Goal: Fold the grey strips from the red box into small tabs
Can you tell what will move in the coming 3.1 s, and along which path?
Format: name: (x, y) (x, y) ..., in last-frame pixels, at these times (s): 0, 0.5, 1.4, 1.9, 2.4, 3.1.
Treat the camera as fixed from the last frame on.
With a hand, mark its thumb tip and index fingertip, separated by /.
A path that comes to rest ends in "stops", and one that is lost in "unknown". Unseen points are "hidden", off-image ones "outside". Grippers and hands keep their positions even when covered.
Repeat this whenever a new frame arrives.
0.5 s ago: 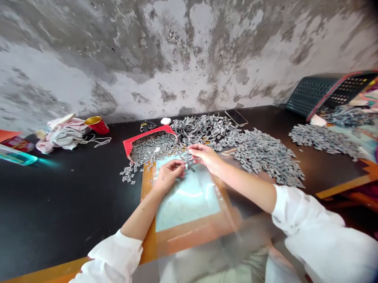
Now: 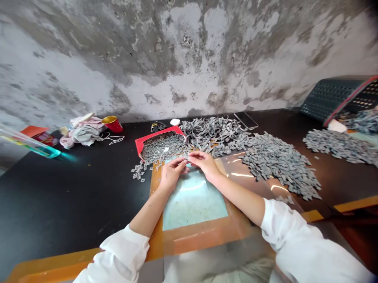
left hand: (187, 161)/(187, 157) (187, 160)/(187, 155) (189, 164)/(189, 160) (189, 165)/(191, 162) (187, 162)/(185, 156) (184, 161)/(183, 164)
right hand: (190, 157)/(190, 155) (191, 160)/(192, 159) (192, 162)/(193, 161) (191, 163)/(191, 163) (189, 165)/(187, 161) (187, 167)/(187, 164)

